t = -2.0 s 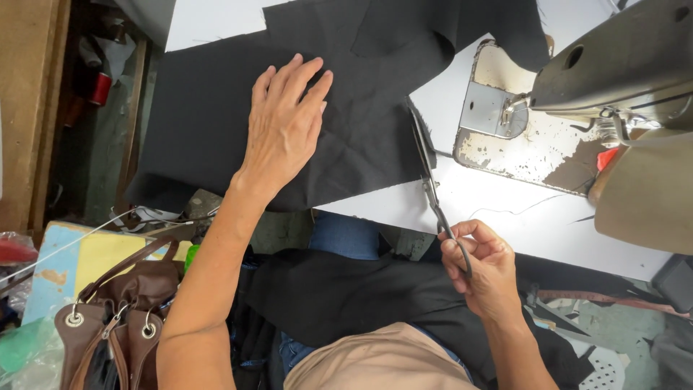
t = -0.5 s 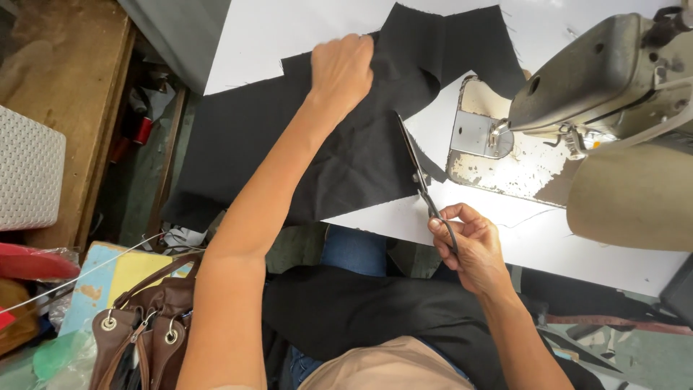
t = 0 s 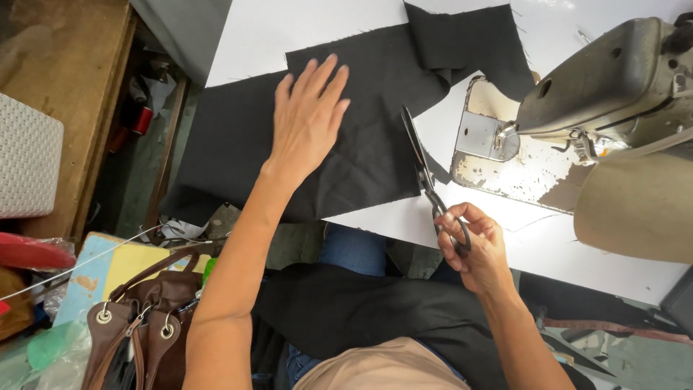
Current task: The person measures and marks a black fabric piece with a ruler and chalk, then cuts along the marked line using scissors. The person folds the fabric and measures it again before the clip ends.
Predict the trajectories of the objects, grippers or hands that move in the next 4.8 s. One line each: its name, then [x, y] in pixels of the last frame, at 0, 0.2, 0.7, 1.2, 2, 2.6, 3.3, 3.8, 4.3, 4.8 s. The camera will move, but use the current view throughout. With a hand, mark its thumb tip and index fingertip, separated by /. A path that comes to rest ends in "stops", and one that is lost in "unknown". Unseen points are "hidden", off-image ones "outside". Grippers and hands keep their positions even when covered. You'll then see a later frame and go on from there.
metal scissors with dark handles: [427, 182] [421, 173] [417, 163] [409, 141] [397, 108] [452, 84] [543, 216] [538, 195] [532, 172] [538, 190]
large black fabric piece: [341, 125] [338, 129] [338, 129] [338, 129] [338, 129] [337, 123] [324, 104] [324, 104] [322, 110] [324, 97]
small curved black fabric cutout: hidden hidden hidden hidden hidden [381, 145] [385, 141] [447, 121] [480, 207] [480, 207]
left hand: [342, 100]/[344, 70] [334, 127]/[329, 100] [333, 127]/[327, 99] [330, 125]/[324, 97] [328, 125]/[323, 97] [328, 122]/[322, 95] [415, 64]/[415, 69] [449, 138]/[445, 143] [386, 182]/[373, 155] [430, 118]/[425, 126]
right hand: [443, 212]/[444, 225] [435, 200]/[433, 208] [434, 190]/[430, 201] [424, 166]/[421, 179] [400, 135]/[407, 142] [442, 104]/[451, 113] [542, 256]/[549, 255] [541, 221]/[557, 260] [526, 213]/[525, 204] [425, 156]/[433, 129]

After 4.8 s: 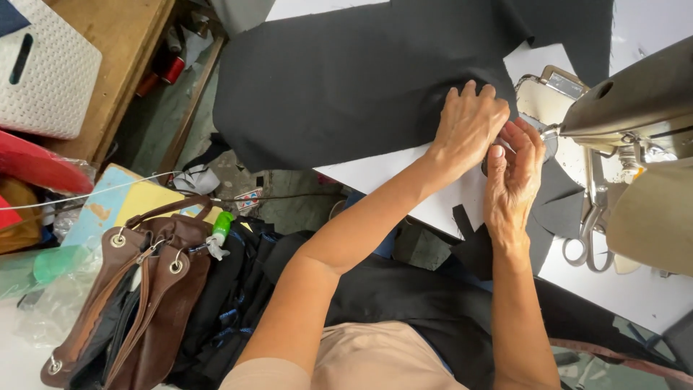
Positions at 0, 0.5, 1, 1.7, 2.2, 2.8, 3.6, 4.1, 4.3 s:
large black fabric piece: [390, 76] [394, 78] [381, 85] [374, 87] [372, 89] [365, 92] [386, 79] [397, 109] [403, 95]
left hand: [494, 117]/[488, 124] [500, 95]/[500, 107] [493, 92]/[498, 102] [501, 95]/[510, 111] [513, 88]/[511, 92] [136, 88]/[193, 55] [185, 89]/[168, 60] [279, 91]/[263, 59] [271, 47]/[257, 12]
right hand: [498, 150]/[509, 125] [506, 145]/[505, 127] [487, 150]/[488, 149] [489, 157]/[492, 169] [484, 152]/[483, 146] [453, 129]/[456, 124] [444, 77]/[461, 43] [441, 91]/[448, 61] [484, 90]/[507, 61]

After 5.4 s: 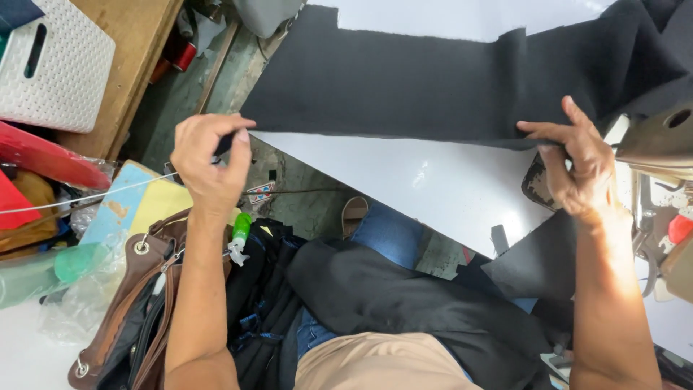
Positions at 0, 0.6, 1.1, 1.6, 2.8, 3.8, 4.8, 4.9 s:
large black fabric piece: [455, 89] [461, 111] [458, 121] [452, 123] [453, 133] [486, 117] stops
left hand: [240, 128]/[252, 128] [261, 75]/[258, 75] [265, 78]/[256, 78] [284, 59]/[253, 74] [376, 117]/[372, 97] [438, 153]/[444, 106] [491, 165]/[486, 98] [502, 183]/[500, 120]
right hand: [551, 142]/[538, 137] [551, 117]/[537, 112] [532, 113]/[538, 116] [534, 118]/[541, 122] [471, 163]/[479, 114] [470, 157]/[484, 107] outside outside

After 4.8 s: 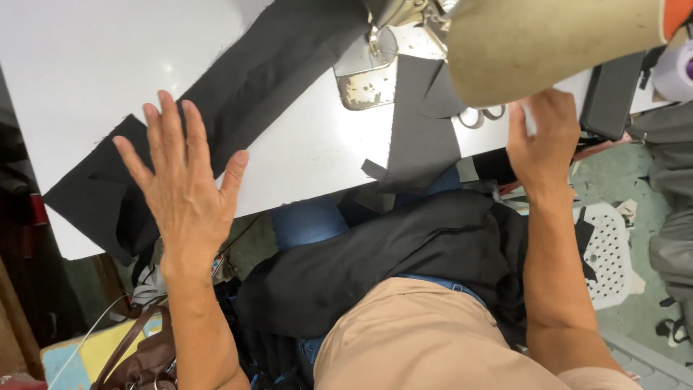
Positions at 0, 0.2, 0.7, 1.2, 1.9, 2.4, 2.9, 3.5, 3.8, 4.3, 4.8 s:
clear plastic ruler: hidden hidden hidden [565, 122] [265, 174] stops
left hand: [244, 152]/[187, 99] [273, 155]/[223, 105] [257, 158]/[223, 128] [231, 168]/[207, 148] [217, 151]/[188, 135] stops
right hand: [519, 101]/[514, 98] [547, 86]/[534, 77] [516, 89]/[536, 75] [574, 186]/[569, 174] [346, 251]/[342, 234] [343, 236]/[333, 240] [341, 239]/[334, 246] [340, 238]/[335, 246] [341, 236]/[336, 244] stops

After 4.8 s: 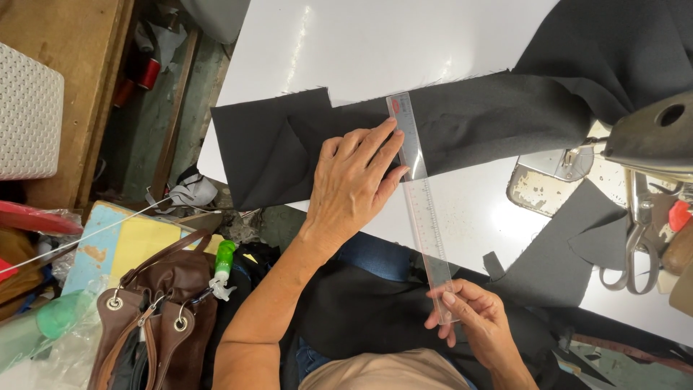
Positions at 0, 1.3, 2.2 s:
large black fabric piece: [449, 125] [449, 125] [418, 114]
left hand: [403, 163]/[400, 135] [400, 167]/[396, 140] [282, 134]/[261, 103]

